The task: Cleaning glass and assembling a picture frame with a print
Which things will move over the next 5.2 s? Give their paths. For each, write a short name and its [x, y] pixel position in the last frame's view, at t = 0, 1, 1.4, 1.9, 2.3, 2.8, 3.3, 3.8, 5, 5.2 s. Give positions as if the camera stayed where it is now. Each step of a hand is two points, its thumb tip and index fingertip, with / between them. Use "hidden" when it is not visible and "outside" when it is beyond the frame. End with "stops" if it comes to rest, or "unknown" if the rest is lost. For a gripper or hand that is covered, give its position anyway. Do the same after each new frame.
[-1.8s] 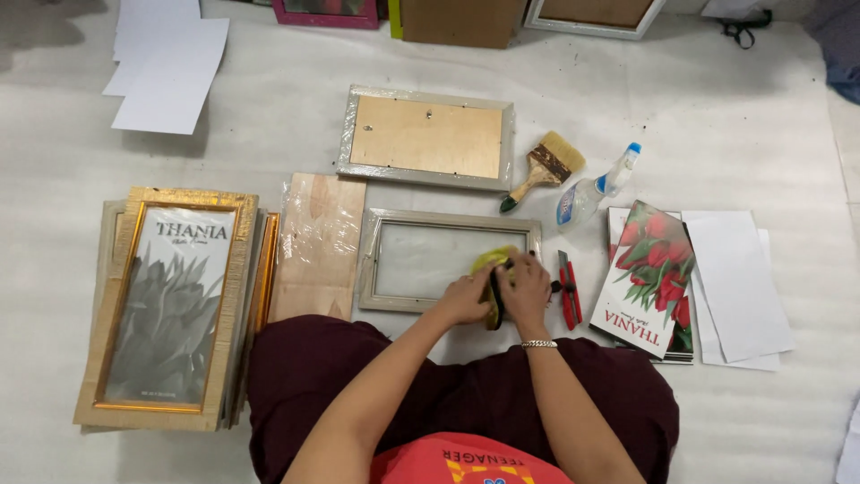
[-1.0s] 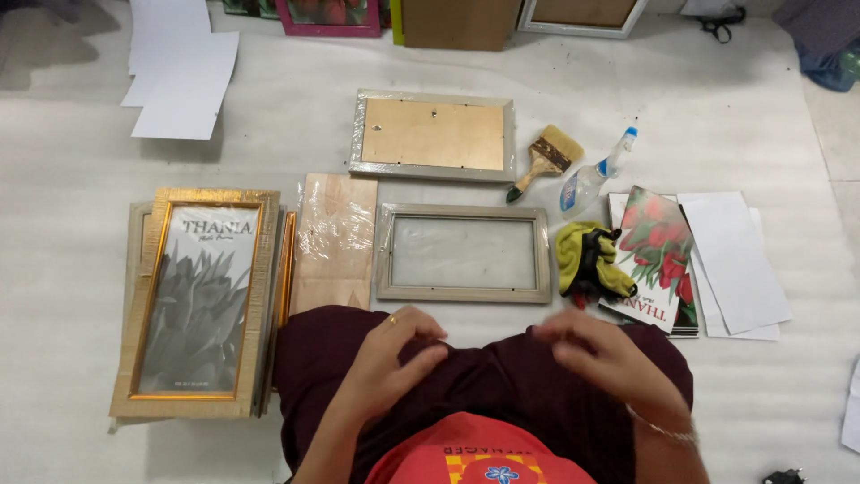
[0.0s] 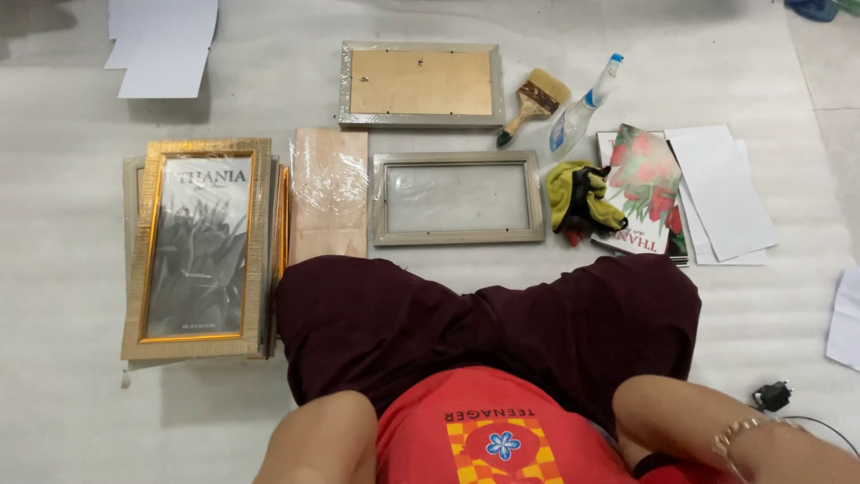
red tulip print: [641, 191] [630, 180] [636, 186] [660, 161] [656, 157] [675, 190] [467, 223] [449, 199] [448, 191] [447, 188]
left hand: outside [376, 208]/[375, 204] [374, 206]/[375, 202] [377, 204]/[377, 198] [380, 205]/[379, 198] [382, 204]/[381, 197] [398, 193]/[402, 200] [388, 208]/[382, 195] [385, 215]/[383, 200] [386, 204]/[386, 193]
right hand: outside/[666, 453] [622, 212]/[669, 220] [649, 222]/[670, 226] [689, 202]/[705, 198] [707, 189]/[703, 190] [752, 164]/[748, 165] [511, 176]/[513, 177] [521, 190]/[518, 195] [513, 213]/[512, 200] [510, 207]/[513, 190]

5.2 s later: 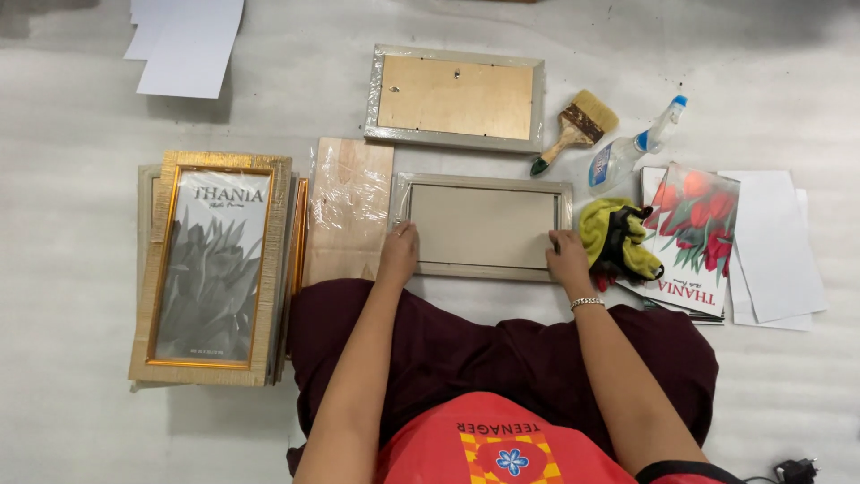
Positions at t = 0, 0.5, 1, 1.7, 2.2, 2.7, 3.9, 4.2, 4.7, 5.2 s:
left hand: [415, 239]/[417, 227] [447, 287]/[447, 254] stops
right hand: [547, 252]/[551, 232] [521, 273]/[508, 251] [544, 263]/[557, 268] [540, 263]/[553, 261] [531, 281]/[537, 261] [529, 280]/[538, 256] [542, 253]/[559, 227] [542, 258]/[558, 221] [526, 248]/[537, 223] [503, 280]/[505, 266]

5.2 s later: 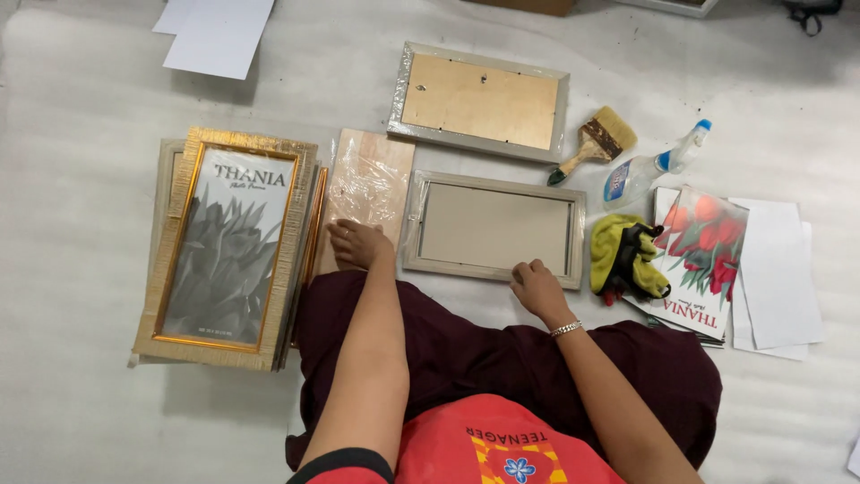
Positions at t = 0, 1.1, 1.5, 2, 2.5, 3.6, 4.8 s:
clear plastic sheet: [367, 198] [496, 230] stops
left hand: [380, 227]/[339, 221] [487, 274]/[511, 260] [431, 253]/[442, 230] [444, 257]/[450, 232] [449, 260]/[453, 233] [380, 224]/[332, 205] [349, 209]/[330, 206]
right hand: [514, 288]/[517, 274] [523, 255]/[538, 241] [538, 227]/[539, 230] [527, 208]/[546, 210] [547, 211]/[565, 206] [520, 254]/[522, 230] [518, 254]/[519, 230]

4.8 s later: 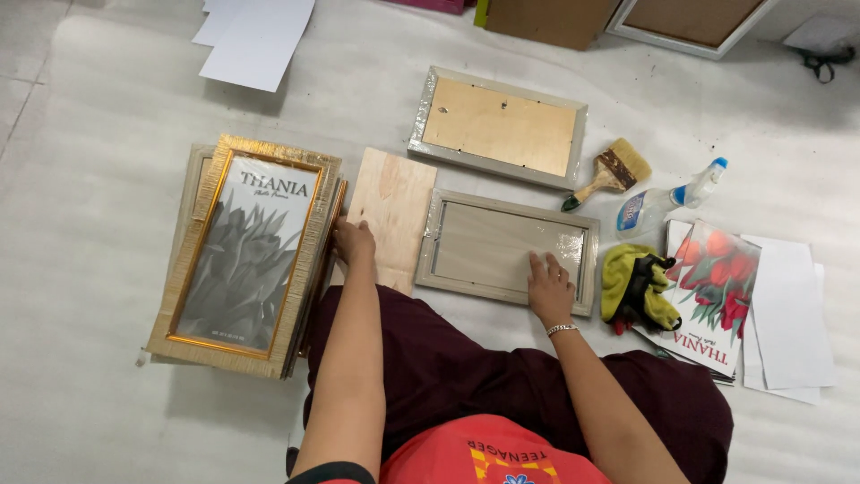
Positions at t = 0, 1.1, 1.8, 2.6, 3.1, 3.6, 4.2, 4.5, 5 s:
plywood backing board: [387, 223] [481, 236] [459, 239] [485, 242] [507, 249] stops
left hand: [364, 223]/[345, 219] [481, 201]/[494, 195] [392, 227]/[386, 223] [440, 246]/[412, 231] [464, 253]/[435, 238] [465, 259]/[439, 230] [454, 262]/[443, 229] [443, 252]/[438, 235] [439, 251]/[441, 237]
right hand: [529, 277]/[531, 254] [559, 254]/[554, 253] [550, 266]/[559, 248] [559, 280]/[567, 255] stops

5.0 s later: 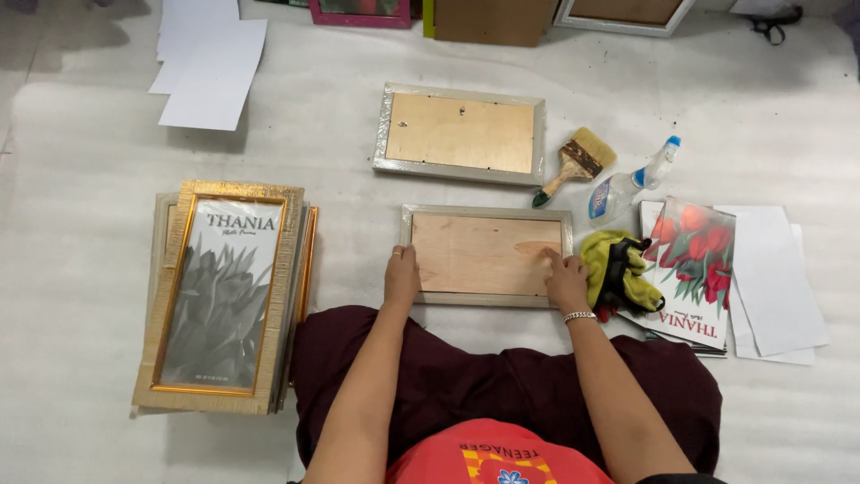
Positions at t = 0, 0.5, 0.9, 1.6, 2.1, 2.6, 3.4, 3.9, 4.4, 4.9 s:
left hand: [415, 266]/[415, 251] [413, 255]/[403, 251] [409, 255]/[397, 250] [408, 258]/[398, 252] [408, 259]/[398, 253] [414, 267]/[410, 258] [418, 266]/[414, 261] [413, 260]/[413, 251] [404, 266]/[410, 251] [405, 257]/[398, 251]
right hand: [545, 279]/[548, 250] [545, 278]/[547, 250] [545, 278]/[549, 251] [544, 279]/[548, 249] [545, 280]/[548, 251] [543, 280]/[547, 251] [546, 279]/[551, 252] [550, 278]/[553, 252] [554, 279]/[570, 256] [559, 280]/[571, 258]

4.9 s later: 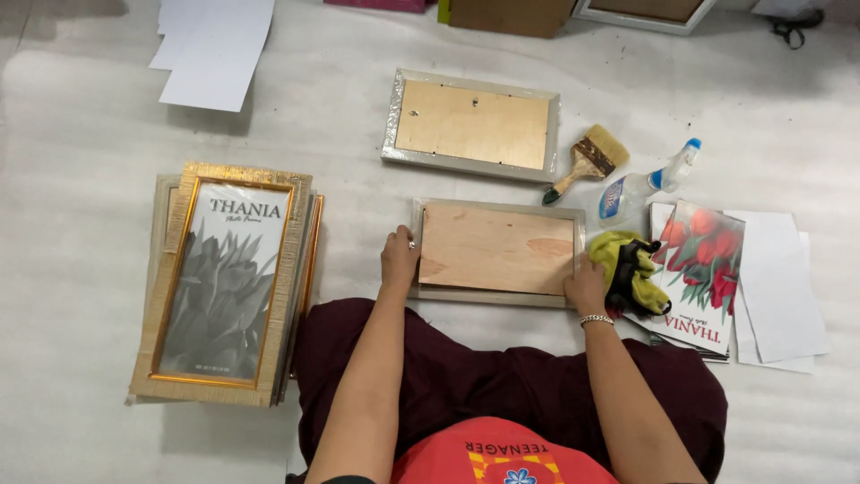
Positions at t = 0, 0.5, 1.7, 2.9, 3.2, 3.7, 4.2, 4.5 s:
left hand: [417, 247]/[410, 241] [417, 249]/[407, 241] [434, 253]/[436, 235] [434, 283]/[402, 249] [434, 280]/[413, 248] stops
right hand: [569, 276]/[582, 254] [569, 277]/[584, 256] [562, 274]/[584, 251] [547, 276]/[559, 249] [546, 279]/[563, 256] [538, 298]/[542, 286] stops

